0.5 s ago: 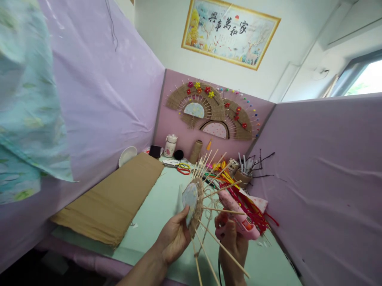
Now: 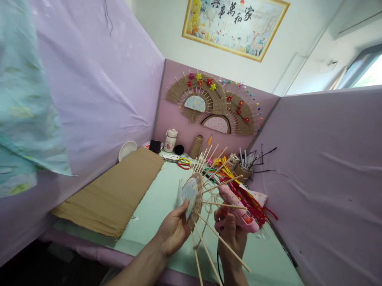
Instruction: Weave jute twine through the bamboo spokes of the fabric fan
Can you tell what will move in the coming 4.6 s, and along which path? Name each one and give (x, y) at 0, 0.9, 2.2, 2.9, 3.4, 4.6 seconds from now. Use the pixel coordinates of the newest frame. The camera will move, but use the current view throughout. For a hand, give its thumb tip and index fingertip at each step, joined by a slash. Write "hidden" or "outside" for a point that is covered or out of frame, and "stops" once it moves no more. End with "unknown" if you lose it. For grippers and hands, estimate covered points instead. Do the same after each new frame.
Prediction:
fabric fan with bare bamboo spokes: (193, 197) (177, 188) (165, 180) (160, 180) (164, 185) (172, 187)
pink hot glue gun: (238, 211) (257, 237) (260, 249) stops
loose jute twine strand: (209, 199) (209, 199) (199, 195) (210, 197) (212, 202) (203, 196)
left hand: (189, 200)/(200, 195) (171, 190)/(182, 185) (158, 182)/(165, 181) (153, 182)/(159, 179) (158, 186)/(164, 183) (165, 189)/(169, 180)
right hand: (228, 212)/(219, 212) (258, 243)/(259, 246) (197, 192)/(197, 200) (214, 197)/(215, 198) (214, 196)/(216, 196) (205, 192)/(209, 193)

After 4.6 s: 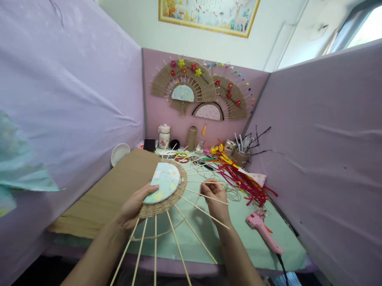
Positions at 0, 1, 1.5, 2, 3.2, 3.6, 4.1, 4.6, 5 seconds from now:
fabric fan with bare bamboo spokes: (168, 184) (169, 186) (170, 187) stops
loose jute twine strand: (202, 188) (197, 194) (198, 195) (199, 198) (200, 200) (202, 202) (203, 201) (202, 202) (207, 201)
left hand: (160, 188)/(165, 178) (164, 188)/(168, 183) (164, 190)/(168, 184) stops
right hand: (202, 184)/(206, 184) (196, 195)/(194, 197) (198, 197)/(196, 200) (200, 202)/(198, 202) (202, 204)/(199, 206) (204, 206)/(201, 206) (206, 208)/(202, 205) (203, 206)/(200, 208) (213, 206)/(208, 205)

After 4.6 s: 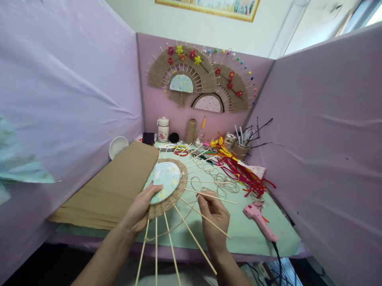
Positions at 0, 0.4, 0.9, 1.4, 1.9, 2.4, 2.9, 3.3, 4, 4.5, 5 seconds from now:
fabric fan with bare bamboo spokes: (169, 183) (169, 181) (176, 180) (178, 183) (179, 184) stops
pink hot glue gun: (258, 218) (258, 218) (258, 218) (263, 215) (265, 202) (235, 199) (233, 199) (231, 199) stops
loose jute twine strand: (198, 192) (204, 192) (207, 191) stops
left hand: (165, 186)/(167, 177) (163, 185)/(166, 177) (170, 184)/(176, 179) (175, 189)/(178, 182) (177, 192)/(175, 180) (178, 193)/(176, 181) stops
right hand: (200, 197)/(197, 199) (210, 197)/(205, 195) (255, 217)/(261, 210) (261, 214)/(263, 214) (267, 209)/(253, 207) (236, 205)/(229, 209) (236, 205)/(230, 209) (235, 206)/(228, 207) (235, 205)/(231, 213) stops

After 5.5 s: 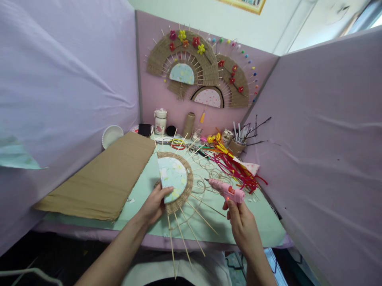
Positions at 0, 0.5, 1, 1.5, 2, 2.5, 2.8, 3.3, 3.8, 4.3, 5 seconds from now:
fabric fan with bare bamboo spokes: (176, 178) (176, 178) (172, 178) (173, 179) (172, 184) stops
pink hot glue gun: (227, 191) (227, 193) (262, 202) (260, 213) stops
loose jute twine strand: (202, 185) (202, 185) (202, 185) (202, 185) (207, 191) (207, 191) (208, 191) (207, 191) (209, 189) (207, 186) (207, 178)
left hand: (174, 186)/(173, 175) (174, 186)/(173, 175) (170, 183)/(170, 175) (166, 182)/(170, 174) (165, 185)/(170, 178) (165, 185)/(170, 178) (166, 186)/(171, 179) (167, 187)/(171, 181) (166, 188)/(170, 180) (166, 187)/(171, 182) (167, 184)/(178, 182)
right hand: (230, 200)/(224, 206) (225, 201)/(220, 192) (256, 202)/(252, 202) (237, 197)/(237, 189) (203, 185)/(199, 187) (205, 184)/(204, 191) (204, 184)/(203, 190) (204, 185)/(202, 189) (209, 181)/(206, 185) (207, 180)/(202, 183) (209, 184)/(206, 177)

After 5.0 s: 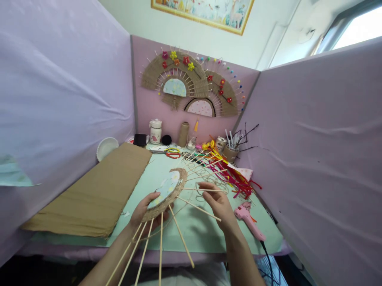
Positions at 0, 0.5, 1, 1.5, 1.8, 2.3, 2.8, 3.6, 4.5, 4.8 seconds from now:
fabric fan with bare bamboo spokes: (168, 192) (169, 192) (172, 189) (174, 189) (180, 192) (182, 196) stops
pink hot glue gun: (247, 219) (247, 219) (257, 215) (229, 200) (211, 197) (205, 191) (199, 190) (206, 189) (210, 188) (211, 188)
left hand: (163, 194)/(173, 192) (164, 195)/(175, 192) (166, 195)/(175, 194) (168, 192)/(177, 192) (175, 197)/(183, 196) (178, 200)/(187, 201) stops
right hand: (203, 192)/(201, 185) (242, 216)/(249, 211) (255, 219)/(254, 217) (231, 199)/(223, 195) (224, 196)/(215, 195) (217, 191)/(209, 194) (211, 189)/(204, 192) (211, 189)/(206, 193) stops

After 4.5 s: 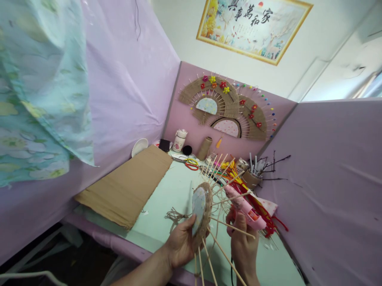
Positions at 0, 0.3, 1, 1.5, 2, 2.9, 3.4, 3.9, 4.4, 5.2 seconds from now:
fabric fan with bare bamboo spokes: (201, 210) (201, 210) (192, 200) (188, 205) (178, 204) (174, 203) (173, 204) (176, 206) (177, 207) (175, 203)
pink hot glue gun: (244, 210) (244, 210) (262, 243) (274, 263) stops
loose jute twine strand: (218, 202) (218, 202) (218, 202) (218, 202) (220, 224) (246, 223) (251, 224) (232, 221) (223, 217) (223, 210)
left hand: (197, 214)/(207, 214) (198, 214)/(207, 216) (187, 203)/(195, 204) (183, 204)/(189, 208) (174, 203)/(178, 200) (171, 201)/(172, 199) (170, 202)/(172, 198) (172, 205)/(176, 199) (173, 206)/(177, 199) (173, 201)/(175, 195)
right hand: (238, 212)/(230, 215) (239, 211)/(230, 216) (262, 246)/(262, 250) (234, 232)/(233, 215) (222, 226)/(219, 227) (249, 229)/(246, 225) (256, 225)/(255, 220) (233, 214)/(235, 214) (224, 208)/(225, 207) (227, 206)/(227, 204)

